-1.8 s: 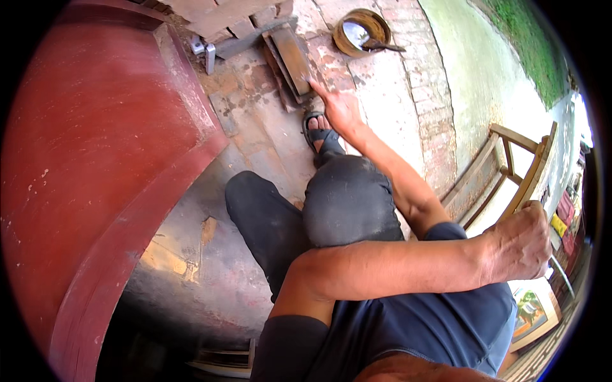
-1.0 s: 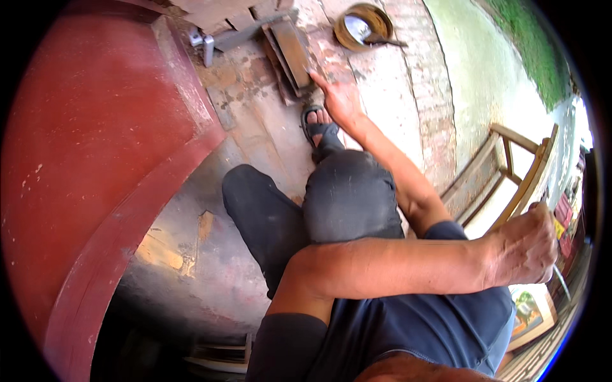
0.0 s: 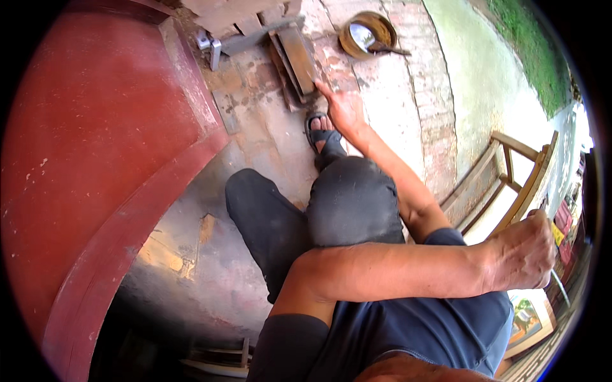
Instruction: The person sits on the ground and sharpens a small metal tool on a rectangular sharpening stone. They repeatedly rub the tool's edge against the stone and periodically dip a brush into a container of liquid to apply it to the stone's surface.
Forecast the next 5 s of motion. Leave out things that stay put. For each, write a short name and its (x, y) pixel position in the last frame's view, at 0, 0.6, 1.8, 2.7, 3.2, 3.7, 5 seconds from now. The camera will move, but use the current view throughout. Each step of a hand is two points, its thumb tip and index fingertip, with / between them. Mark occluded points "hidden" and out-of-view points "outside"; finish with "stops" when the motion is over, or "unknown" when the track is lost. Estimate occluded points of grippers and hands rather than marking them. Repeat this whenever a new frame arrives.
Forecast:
left hand: (526, 249)/(517, 253) (519, 225)/(523, 229) (523, 260)/(514, 260) (521, 267)/(515, 257) (520, 266)/(519, 259) (526, 263)/(523, 252) (526, 252)/(525, 243)
right hand: (332, 97)/(317, 77) (333, 98)/(314, 81) (328, 97)/(324, 96) (328, 97)/(323, 85) (331, 101)/(316, 83) (336, 108)/(315, 86) (336, 101)/(315, 80)

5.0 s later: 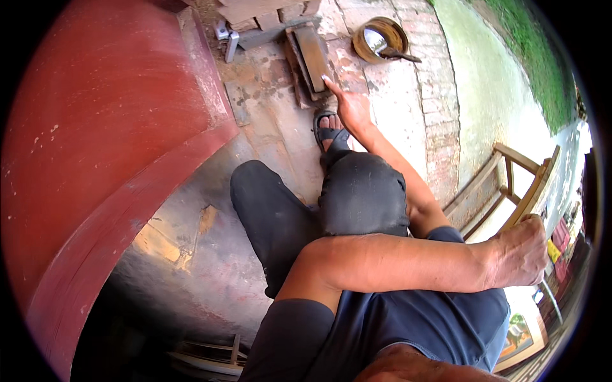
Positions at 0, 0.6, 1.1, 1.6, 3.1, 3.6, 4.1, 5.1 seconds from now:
small metal chisel with dark wooden handle: (345, 111) (344, 117) (345, 116) (345, 111) (349, 128) (356, 111) (349, 113) (350, 113)
right hand: (344, 102)/(326, 81) (342, 108)/(327, 84) (342, 104)/(325, 83) (341, 101)/(325, 80) (343, 109)/(325, 88) (343, 93)/(339, 84) (335, 98)/(331, 98) (341, 95)/(328, 82)

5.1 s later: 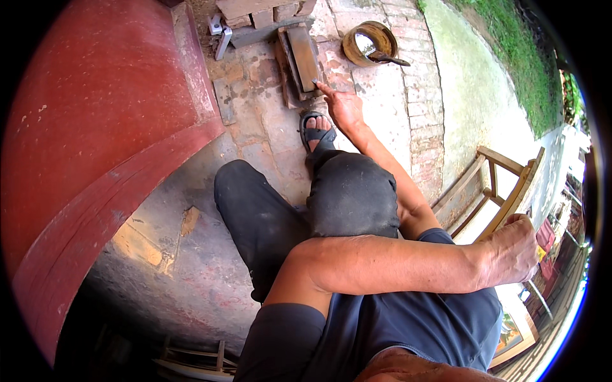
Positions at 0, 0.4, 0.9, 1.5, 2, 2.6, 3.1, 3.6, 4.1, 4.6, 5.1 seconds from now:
small metal chisel with dark wooden handle: (338, 114) (343, 116) (342, 109) (343, 111) (342, 111) (339, 103) (346, 117) (347, 103) (347, 114) (345, 110) (348, 104)
left hand: (511, 254)/(512, 250) (515, 254)/(513, 245) (510, 256)/(511, 247) (516, 246)/(514, 238) (510, 251)/(508, 243) (513, 245)/(512, 237) (511, 243)/(511, 236) (512, 243)/(512, 235) (513, 240)/(512, 230) (509, 246)/(509, 240) (512, 247)/(510, 238)

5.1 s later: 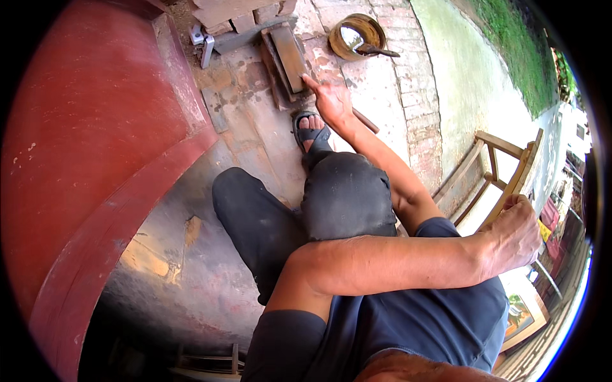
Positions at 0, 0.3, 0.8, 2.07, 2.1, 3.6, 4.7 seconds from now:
small metal chisel with dark wooden handle: (338, 103) (338, 107) (338, 115) (337, 111) (340, 116) (334, 102) (331, 110)

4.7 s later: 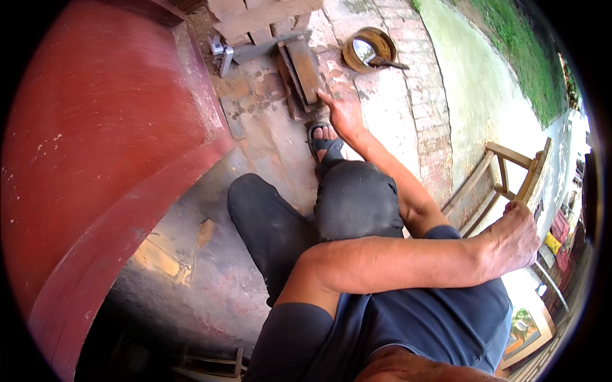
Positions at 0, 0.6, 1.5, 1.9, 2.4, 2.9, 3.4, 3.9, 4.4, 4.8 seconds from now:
small metal chisel with dark wooden handle: (346, 118) (348, 112) (347, 115) (345, 115) (358, 103) (424, 190) (419, 259) (417, 282) (424, 281) (421, 278)
left hand: (518, 241)/(517, 233) (518, 241)/(518, 235) (518, 242)/(517, 231) (517, 243)/(518, 232) (509, 234)/(504, 236) (429, 238)/(428, 229) (411, 267)/(403, 255) (405, 268)/(401, 261) (408, 264)/(404, 257) (408, 261)/(403, 254)
right hand: (336, 106)/(319, 91) (336, 103)/(319, 89) (337, 107)/(320, 91) (333, 104)/(319, 87) (341, 90)/(337, 74) (434, 168)/(412, 168) (439, 282)/(416, 272) (451, 300)/(439, 295) (466, 306)/(452, 299) (452, 302)/(449, 291)

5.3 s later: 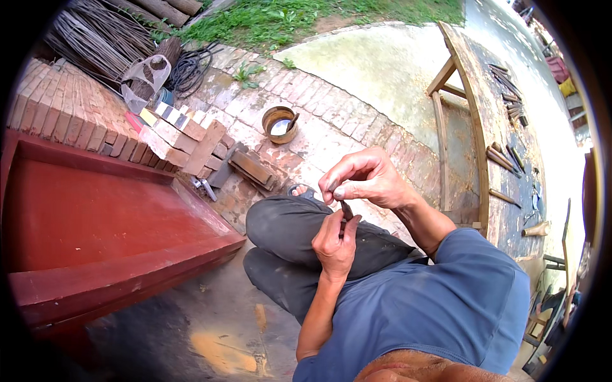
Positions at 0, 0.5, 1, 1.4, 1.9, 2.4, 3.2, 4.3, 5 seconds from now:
small metal chisel with dark wooden handle: (345, 208) (335, 202) (335, 214) (339, 216) (318, 213) (312, 160) (294, 183) (298, 188) (293, 185)
left hand: (355, 214)/(347, 212) (353, 211)/(344, 211) (351, 211)/(341, 213) (347, 208)/(341, 209) (343, 217)/(351, 212) (261, 230)/(256, 218) (292, 190)/(274, 173) (292, 188)/(276, 175) (285, 185)/(272, 174)
right hand: (339, 195)/(330, 186) (321, 196)/(315, 182) (323, 211)/(323, 199) (327, 209)/(327, 200) (320, 219)/(316, 209) (310, 164)/(310, 167) (285, 181)/(279, 177) stops

